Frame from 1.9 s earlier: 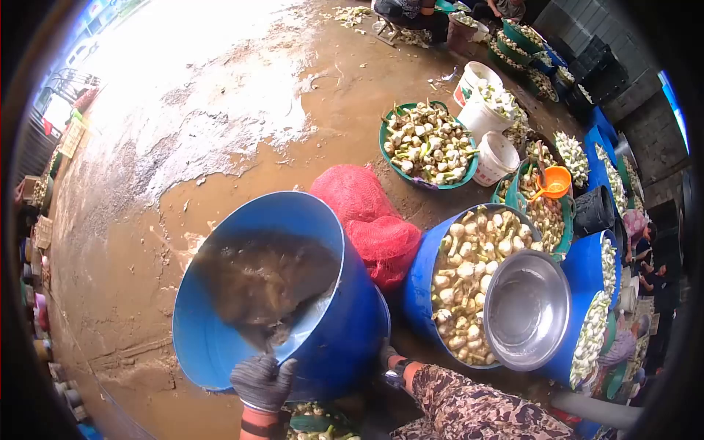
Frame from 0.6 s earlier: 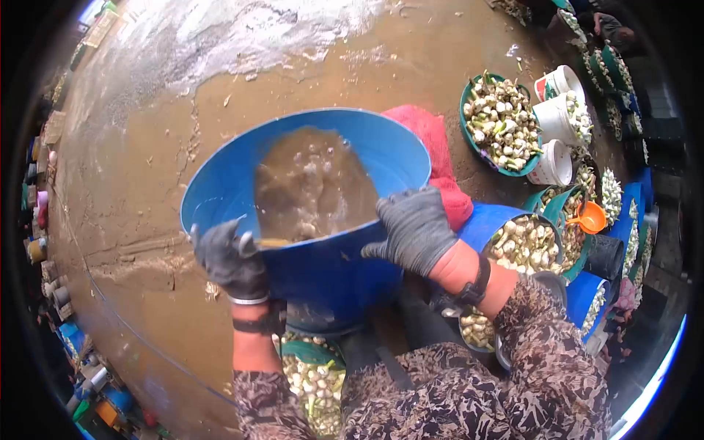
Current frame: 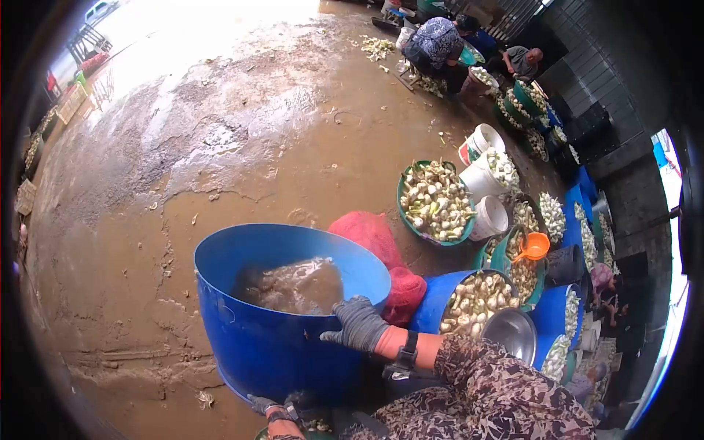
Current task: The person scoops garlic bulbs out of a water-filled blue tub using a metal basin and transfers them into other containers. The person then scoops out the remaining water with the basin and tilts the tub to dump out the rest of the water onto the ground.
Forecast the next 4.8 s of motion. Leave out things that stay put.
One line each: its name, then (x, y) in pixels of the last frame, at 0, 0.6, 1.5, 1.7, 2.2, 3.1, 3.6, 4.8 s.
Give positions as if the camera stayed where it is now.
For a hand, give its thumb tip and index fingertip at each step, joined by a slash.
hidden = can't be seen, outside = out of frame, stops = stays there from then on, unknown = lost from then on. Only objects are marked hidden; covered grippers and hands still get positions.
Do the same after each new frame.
large blue plastic tub: (292, 311) (282, 304) (290, 305) (290, 307) (309, 280) (363, 243) (392, 238) (431, 224)
red mesh sack: (381, 260) (371, 258) (480, 227) (481, 235) (477, 224) stops
left hand: (264, 378)/(263, 380) (261, 366)/(260, 369) (268, 368)/(269, 372) (263, 369)/(264, 372) (257, 357)/(257, 362) (266, 262)/(259, 272) (308, 224)/(298, 238) (407, 126)/(391, 132)
right hand: (327, 331)/(339, 310) (389, 263)/(405, 245) (551, 228)/(557, 229) (523, 231)/(532, 229) (363, 284)/(376, 280) (418, 237)/(422, 247) (445, 243)/(444, 251) (449, 297)/(428, 299)

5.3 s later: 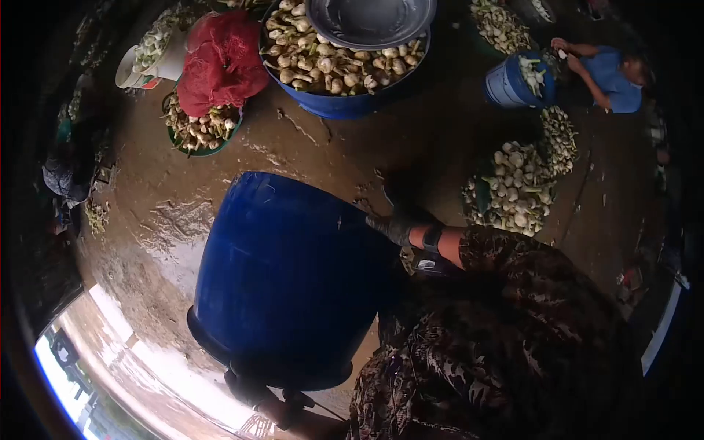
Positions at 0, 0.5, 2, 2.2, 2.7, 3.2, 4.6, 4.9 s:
large blue plastic tub: (295, 280) (343, 253) (456, 154) (451, 169) (399, 197) (410, 203) (402, 202) (414, 179)
left hand: (230, 359)/(240, 363) (252, 324)/(252, 328) (423, 169)/(393, 163) (411, 188)/(379, 166) (338, 210)/(338, 189) (323, 209)/(325, 189) (171, 227)/(174, 226) (165, 248)/(166, 244)
right hand: (385, 203)/(370, 202) (433, 215)/(430, 210) (422, 225)/(421, 215) (432, 232)/(428, 218) (433, 256)/(427, 261) (464, 252)/(459, 261) (383, 284)/(380, 288) (358, 317)/(361, 311)

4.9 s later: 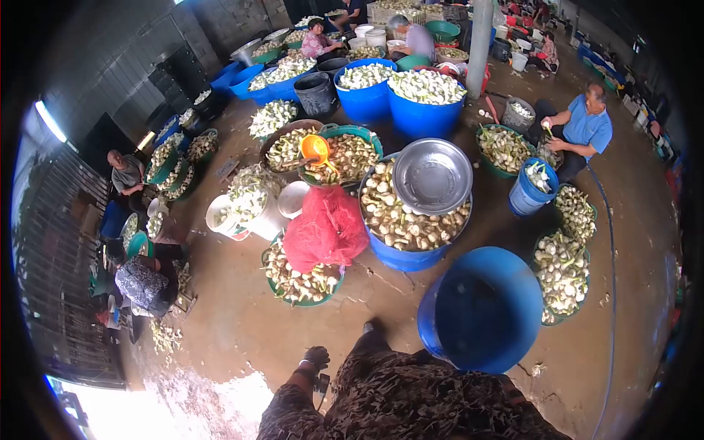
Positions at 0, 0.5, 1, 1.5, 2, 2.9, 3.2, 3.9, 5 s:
left hand: (328, 359)/(329, 356) (283, 318)/(285, 320) (291, 318)/(291, 317) (304, 335)/(302, 332) (314, 329)/(311, 326) (313, 293)/(313, 298) (316, 302)/(315, 307) (328, 303)/(325, 302) (334, 215)/(335, 220)
right hand: (485, 376)/(486, 373) (450, 332)/(452, 333) (456, 298)/(456, 304) (458, 236)/(461, 248) (468, 245)/(468, 246) (477, 250)/(478, 257) (474, 246)/(475, 253) (479, 247)/(481, 256) (445, 168)/(447, 179)

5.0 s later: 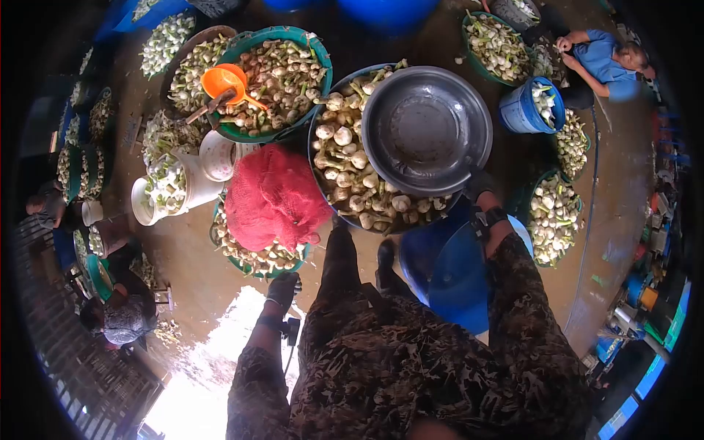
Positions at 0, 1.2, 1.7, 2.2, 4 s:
shiny metal basin: (426, 131) (368, 109) (367, 132) (355, 140) (361, 132)
left hand: (295, 270)/(299, 275) (336, 148)/(333, 155) (329, 153)/(323, 163) (325, 177)/(323, 182) (337, 156)/(335, 160)
right hand: (467, 156)/(466, 169) (367, 87)/(383, 76) (356, 86)/(382, 69) (352, 75)/(357, 68) (414, 98)/(416, 92)

